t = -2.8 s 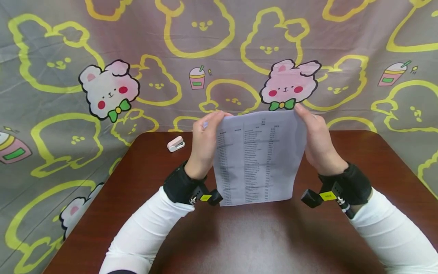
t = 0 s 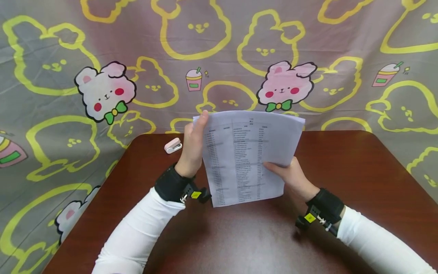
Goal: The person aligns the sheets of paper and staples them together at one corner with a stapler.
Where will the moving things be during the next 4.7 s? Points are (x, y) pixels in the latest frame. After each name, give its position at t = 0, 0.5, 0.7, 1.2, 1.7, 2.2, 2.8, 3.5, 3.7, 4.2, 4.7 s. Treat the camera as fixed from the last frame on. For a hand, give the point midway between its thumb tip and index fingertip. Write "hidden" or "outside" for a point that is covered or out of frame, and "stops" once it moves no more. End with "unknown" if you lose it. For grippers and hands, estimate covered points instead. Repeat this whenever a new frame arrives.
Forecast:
stack of printed paper sheets: (246, 158) (248, 157) (249, 157) (253, 155) (255, 165) (256, 175) (258, 182) (259, 186) stops
left hand: (206, 123) (209, 122) (219, 138) (224, 148) (227, 153) (230, 161) (229, 171) (189, 147) (174, 138) (159, 141) (167, 143)
right hand: (253, 156) (253, 157) (254, 157) (256, 151) (258, 144) (257, 146) (256, 155) (256, 162) stops

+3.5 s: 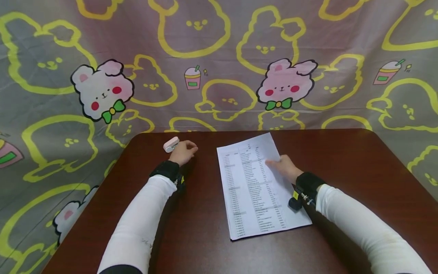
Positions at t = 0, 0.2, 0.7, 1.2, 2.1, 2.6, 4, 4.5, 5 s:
small pink and white stapler: (171, 144) (171, 144) (172, 143) (175, 142) (177, 148) (187, 154) (210, 160) stops
left hand: (188, 146) (172, 137) (158, 140) (166, 142) (170, 150) (180, 153) (202, 159) stops

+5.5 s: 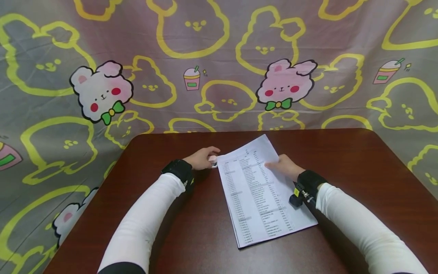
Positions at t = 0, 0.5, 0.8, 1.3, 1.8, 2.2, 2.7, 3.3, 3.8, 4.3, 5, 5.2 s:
left hand: (207, 158) (209, 158) (209, 158) (207, 162) (206, 162) (206, 162) (206, 162) (202, 163) (203, 163) (204, 164) (212, 149) (210, 147)

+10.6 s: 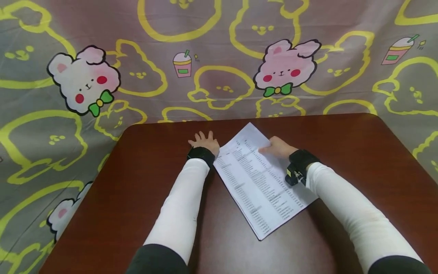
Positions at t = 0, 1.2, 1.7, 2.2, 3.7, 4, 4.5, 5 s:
small pink and white stapler: hidden hidden (208, 153) (208, 153) (192, 156) (192, 156) (194, 159) hidden
left hand: (205, 135) (209, 142) (202, 155) (201, 156) (185, 152) (185, 151) (187, 151) (192, 144)

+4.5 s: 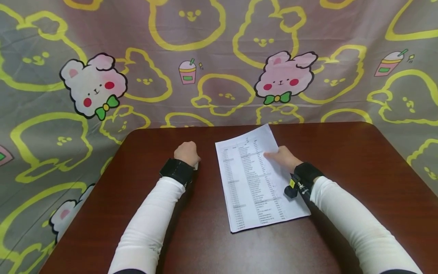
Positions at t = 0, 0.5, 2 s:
left hand: (189, 155) (194, 148) (213, 159)

